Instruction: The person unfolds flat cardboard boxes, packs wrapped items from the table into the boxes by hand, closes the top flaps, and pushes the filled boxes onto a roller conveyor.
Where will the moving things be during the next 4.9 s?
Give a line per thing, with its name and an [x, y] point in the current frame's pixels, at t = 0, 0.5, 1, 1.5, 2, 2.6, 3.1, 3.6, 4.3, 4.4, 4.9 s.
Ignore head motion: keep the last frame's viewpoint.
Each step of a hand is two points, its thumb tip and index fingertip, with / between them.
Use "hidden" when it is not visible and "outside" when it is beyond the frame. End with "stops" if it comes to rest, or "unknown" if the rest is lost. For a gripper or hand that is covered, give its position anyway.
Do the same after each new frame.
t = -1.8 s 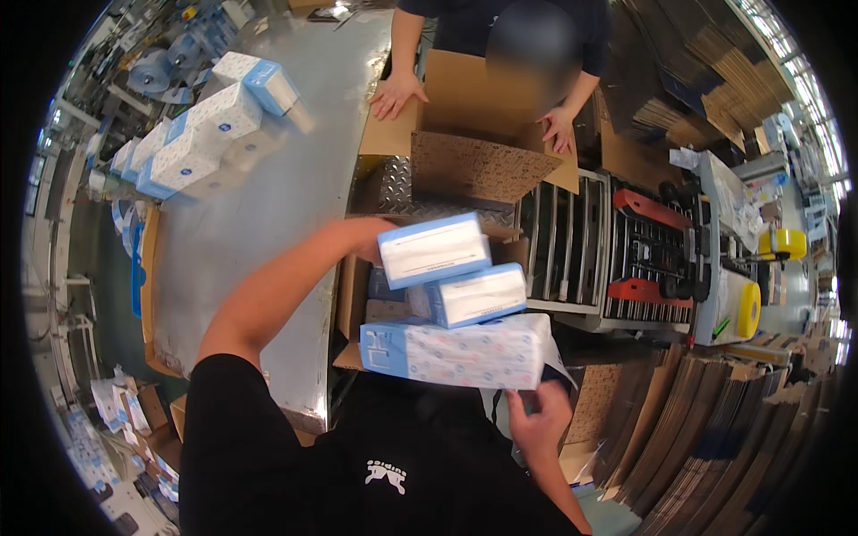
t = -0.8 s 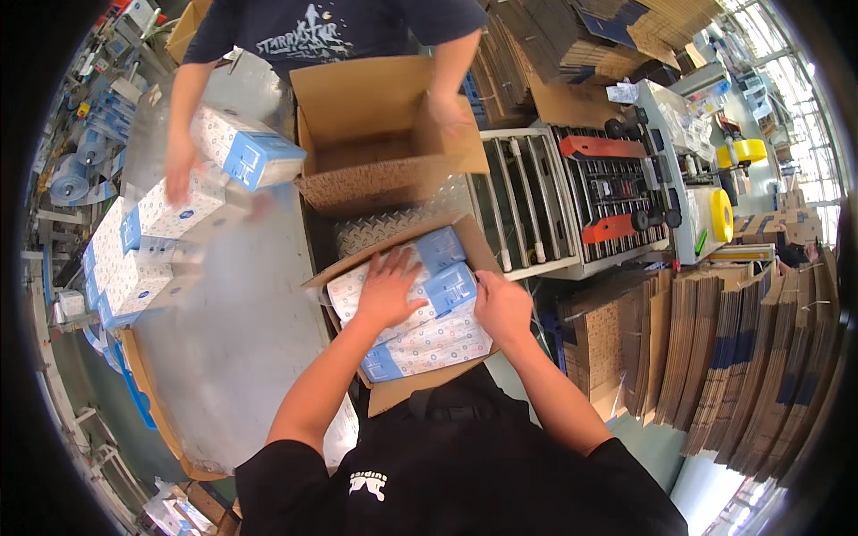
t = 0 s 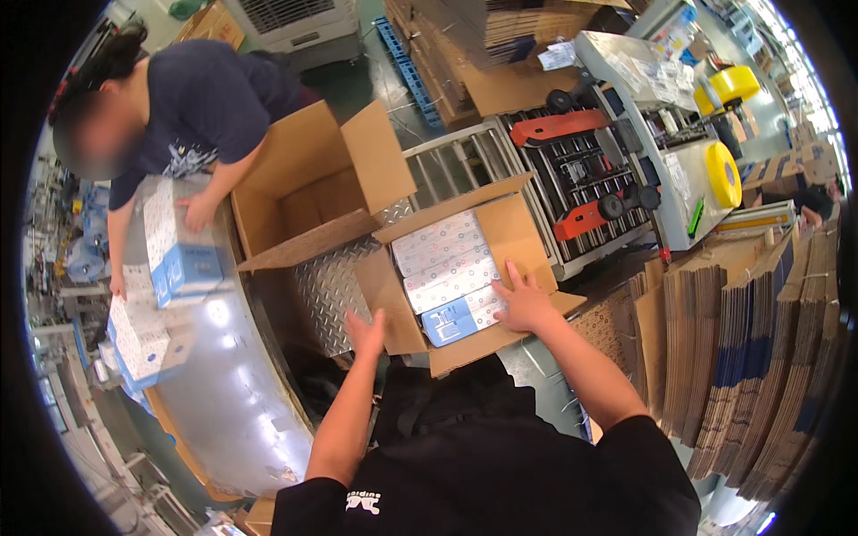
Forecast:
navy and brown cardboard box: [459, 279] [465, 247] [445, 247] [514, 195] [553, 171] [544, 163] [544, 163] [544, 163] hidden hidden hidden
left hand: [377, 311]/[359, 304] [471, 278]/[467, 264] [388, 247]/[365, 239] [466, 184]/[449, 179] [502, 201]/[495, 195] [469, 239]/[460, 219] [504, 211]/[506, 214] [408, 331]/[405, 336] [424, 280]/[430, 273] [428, 283]/[431, 271] [449, 314]/[450, 304]
right hand: [501, 316]/[496, 279] [508, 294]/[505, 242] [515, 201]/[522, 200] [547, 154]/[574, 141] [564, 213]/[577, 191] [545, 175]/[557, 153] [506, 192]/[513, 166] [495, 316]/[490, 306] unknown

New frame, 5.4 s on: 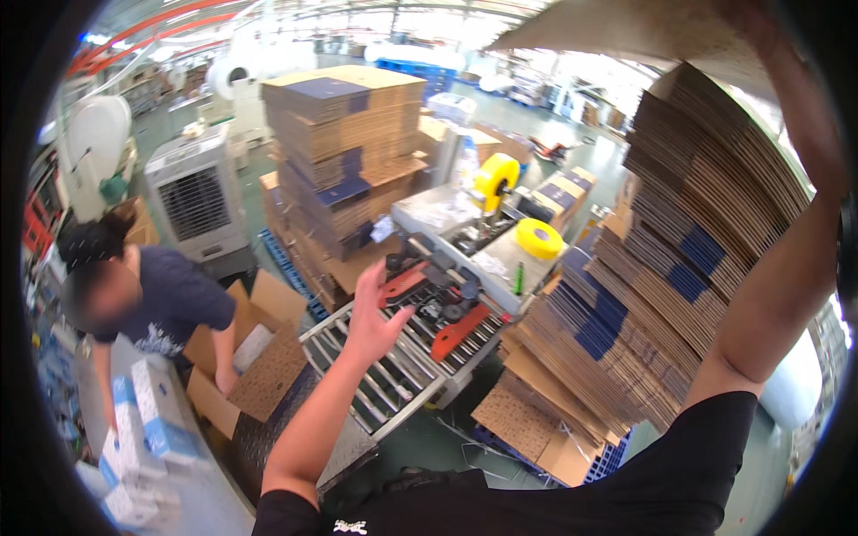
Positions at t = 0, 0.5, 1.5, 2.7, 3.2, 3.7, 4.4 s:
navy and brown cardboard box: [557, 237] [307, 385] [358, 447] [344, 394] [321, 412] [268, 451] [249, 456]
blue and white tissue pack: hidden [116, 464] [116, 464] [116, 464] [116, 464] [116, 464] [161, 453]
left hand: [409, 316]/[381, 266] [256, 419]/[246, 414] [331, 476]/[305, 442] [250, 467]/[260, 459] [275, 452]/[248, 431] [205, 484]/[189, 475] [134, 491]/[114, 496]

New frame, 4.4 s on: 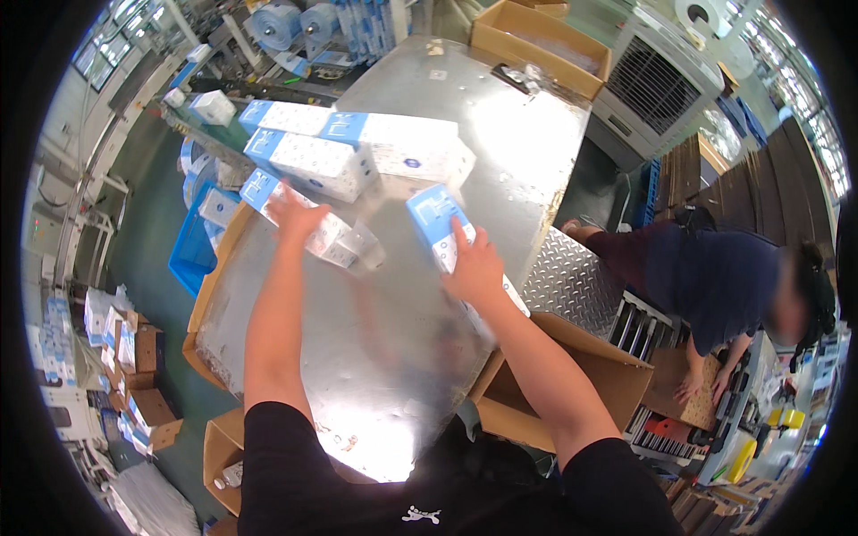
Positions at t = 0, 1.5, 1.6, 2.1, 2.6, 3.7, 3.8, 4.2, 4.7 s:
navy and brown cardboard box: [563, 389] [579, 388] [566, 389] [551, 375] [567, 390] [558, 388] stops
blue and white tissue pack: [298, 217] [545, 391] [545, 391] [545, 391] [545, 391] hidden hidden hidden hidden
blue and white tissue pack: [459, 252] [560, 362] [560, 362] [560, 362] [560, 362] hidden hidden hidden hidden
blue and white tissue pack: [391, 142] [391, 142] [391, 142] [479, 187] [579, 355] [518, 374] stops
blue and white tissue pack: [306, 161] [306, 161] [306, 161] [306, 161] [306, 161] [414, 168] [402, 203] [354, 294] [353, 330]
blue and white tissue pack: hidden [307, 170] [307, 170] [307, 170] [307, 170] [311, 190] [300, 202] [254, 237] [317, 350]
blue and white tissue pack: hidden hidden hidden [285, 161] [285, 161] [285, 161] [285, 161] [285, 161] [369, 294]
left hand: [339, 208]/[297, 182] [505, 399]/[516, 376] [487, 367]/[490, 340] [432, 268]/[418, 242] [523, 444]/[523, 433] [327, 207]/[303, 188] [315, 184]/[289, 169] [249, 243]/[234, 205] [337, 372]/[285, 348]
right hand: [456, 280]/[470, 225] [526, 355]/[518, 347] [516, 287]/[509, 276] [523, 220]/[536, 188] [585, 384]/[607, 361] [448, 183]/[434, 142] [438, 228]/[430, 181] [336, 246]/[343, 204] [430, 339]/[420, 287]

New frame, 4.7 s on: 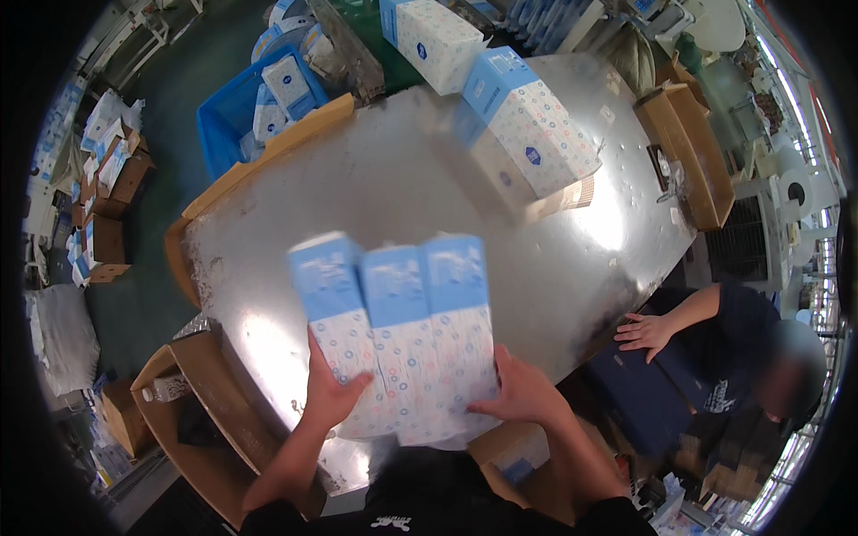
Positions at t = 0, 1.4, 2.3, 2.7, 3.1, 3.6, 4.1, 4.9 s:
navy and brown cardboard box: [526, 469] [526, 469] [526, 469] [541, 482] [571, 509] [581, 490] [619, 502] outside
blue and white tissue pack: [402, 342] [555, 464] [533, 450] [534, 473] [534, 473] hidden hidden hidden
blue and white tissue pack: [341, 332] [536, 474] [497, 471] [497, 471] [497, 471] hidden hidden hidden
blue and white tissue pack: [461, 332] [584, 463] [559, 433] [559, 433] [559, 433] hidden hidden hidden
left hand: [354, 369]/[303, 314] [541, 461]/[575, 443] [521, 463]/[554, 444] [505, 422]/[490, 418] [566, 478]/[587, 475] [548, 436]/[550, 413] [601, 464]/[604, 447] [514, 480]/[521, 467]
right hand: [479, 390]/[494, 329] outside [575, 508]/[585, 508] [520, 505]/[539, 499] [531, 503]/[557, 495] [586, 478]/[587, 475] [620, 487]/[628, 494] unknown

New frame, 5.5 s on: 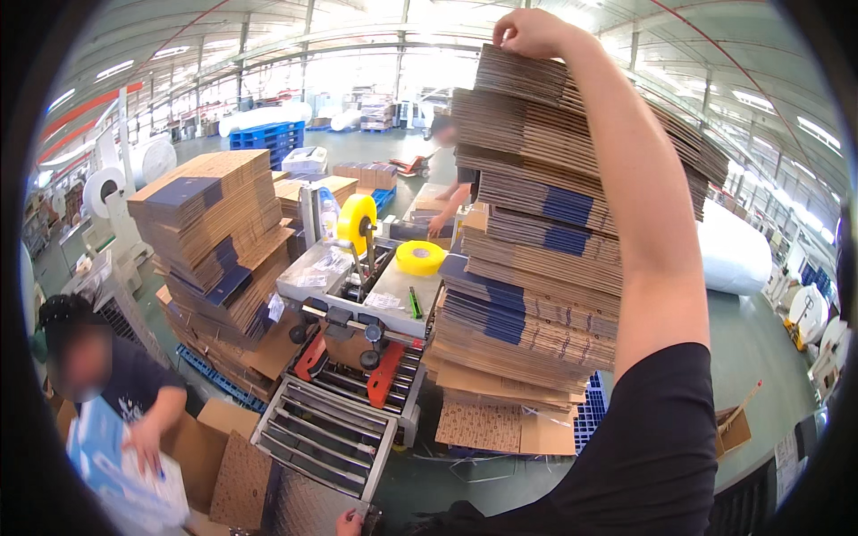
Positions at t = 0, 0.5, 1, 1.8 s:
navy and brown cardboard box: [576, 64] [578, 63] [588, 46] outside
left hand: [359, 511]/[353, 507] outside [356, 528]/[341, 514] outside
right hand: [506, 42]/[485, 36] [538, 51]/[512, 46] [565, 11]/outside [363, 476]/[353, 474]

